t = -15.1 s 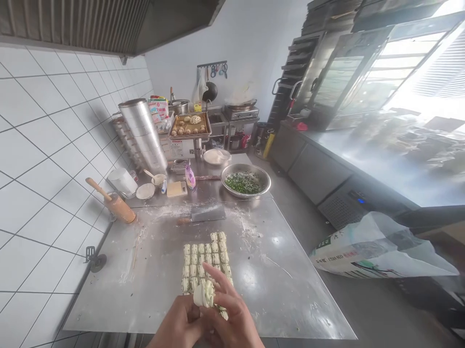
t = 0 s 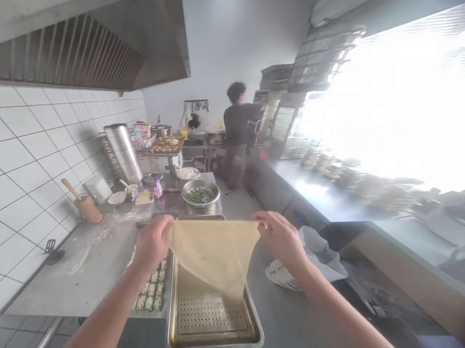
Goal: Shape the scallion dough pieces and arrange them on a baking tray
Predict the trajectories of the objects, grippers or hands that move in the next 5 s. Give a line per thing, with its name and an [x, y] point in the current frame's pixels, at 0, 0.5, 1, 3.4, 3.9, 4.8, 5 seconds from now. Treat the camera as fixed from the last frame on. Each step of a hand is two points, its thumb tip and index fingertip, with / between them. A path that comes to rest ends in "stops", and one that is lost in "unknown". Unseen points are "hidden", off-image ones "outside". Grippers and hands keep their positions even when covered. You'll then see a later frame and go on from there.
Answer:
metal baking tray: [213, 300] [213, 300] [213, 300] [207, 277] [205, 267] stops
beige tray liner sheet: [216, 256] [212, 271] [216, 276] [206, 268] stops
row of scallion dough rolls: [144, 304] [144, 304] [144, 304] [144, 304] [144, 304] [133, 299] [133, 299]
left hand: [168, 227]/[173, 225] [171, 245]/[174, 252] [148, 252]/[147, 249] outside [136, 303]/[141, 293] [118, 295]/[128, 285] [116, 298]/[127, 287]

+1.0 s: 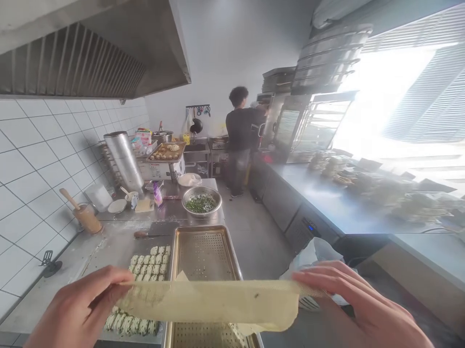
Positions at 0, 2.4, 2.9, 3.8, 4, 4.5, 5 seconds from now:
metal baking tray: [206, 280] [206, 296] [205, 283] stops
beige tray liner sheet: [211, 302] [206, 284] stops
row of scallion dough rolls: [131, 325] [131, 325] [131, 325] [127, 318] [126, 318] [132, 323] outside
left hand: [127, 283]/[128, 276] outside [127, 324]/[134, 312] [110, 314]/[120, 302] [108, 316]/[120, 304] [114, 326]/[125, 315] outside/[201, 341]

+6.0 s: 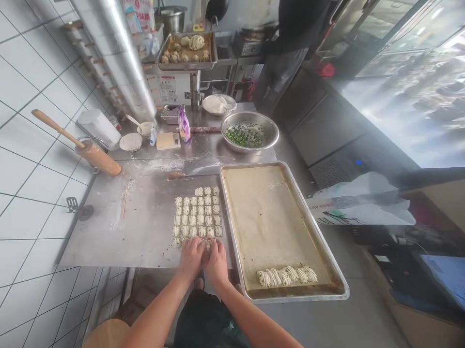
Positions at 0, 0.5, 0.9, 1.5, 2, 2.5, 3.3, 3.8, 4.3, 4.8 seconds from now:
row of scallion dough rolls: [198, 243] [197, 244] [196, 255] [280, 265] [280, 256] stops
row of scallion dough rolls: [198, 231] [198, 231] [198, 231] [198, 231] [198, 231] [197, 231] [195, 242] [249, 244] [272, 243] [272, 239]
left hand: [200, 249]/[206, 243] [184, 251]/[191, 242] [184, 259]/[194, 248] [272, 267]/[276, 257] [228, 248]/[228, 237] [199, 236]/[205, 229] [182, 244]/[191, 233] [243, 247]/[248, 237] [263, 247]/[263, 235] [212, 222]/[215, 217]
right hand: [211, 254]/[211, 240] [207, 255]/[204, 242] [209, 261]/[201, 249] [301, 269]/[288, 256] [259, 262]/[251, 247] [209, 242]/[207, 229] [205, 248]/[198, 234] [270, 248]/[258, 236] [301, 248]/[292, 229] [219, 229]/[218, 217]

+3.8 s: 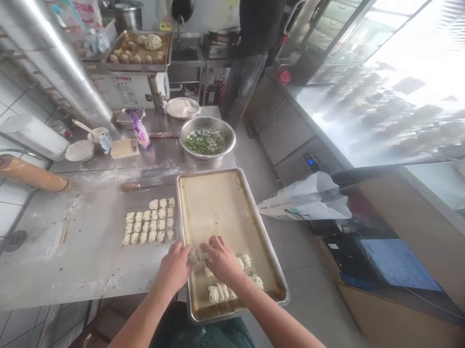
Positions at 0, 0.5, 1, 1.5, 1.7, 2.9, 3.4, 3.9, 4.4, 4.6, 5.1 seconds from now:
row of scallion dough rolls: [197, 255] [222, 251] [220, 245] stops
row of scallion dough rolls: [148, 237] [148, 237] [151, 233] [152, 234] [152, 235] [220, 232] [223, 229] stops
row of scallion dough rolls: [149, 226] [149, 226] [149, 226] [149, 226] [149, 226] [149, 226] [148, 224] [153, 224] [150, 234] [149, 234] [192, 222]
left hand: [185, 262]/[192, 250] [207, 258]/[210, 244] [158, 237]/[163, 230] [132, 240]/[139, 228] [132, 242]/[140, 232] [211, 237]/[217, 225] [163, 229]/[165, 219] [143, 227]/[146, 216] [134, 238]/[142, 228] [135, 239]/[145, 225] [183, 227]/[189, 218]
right hand: [211, 260]/[201, 248] [241, 256]/[235, 237] [167, 243]/[168, 229] [155, 242]/[156, 228] [155, 243]/[153, 231] [235, 238]/[227, 221] [180, 242]/[176, 226] [158, 232]/[160, 217] [156, 237]/[152, 226] [155, 239]/[151, 225] [201, 226]/[196, 215]

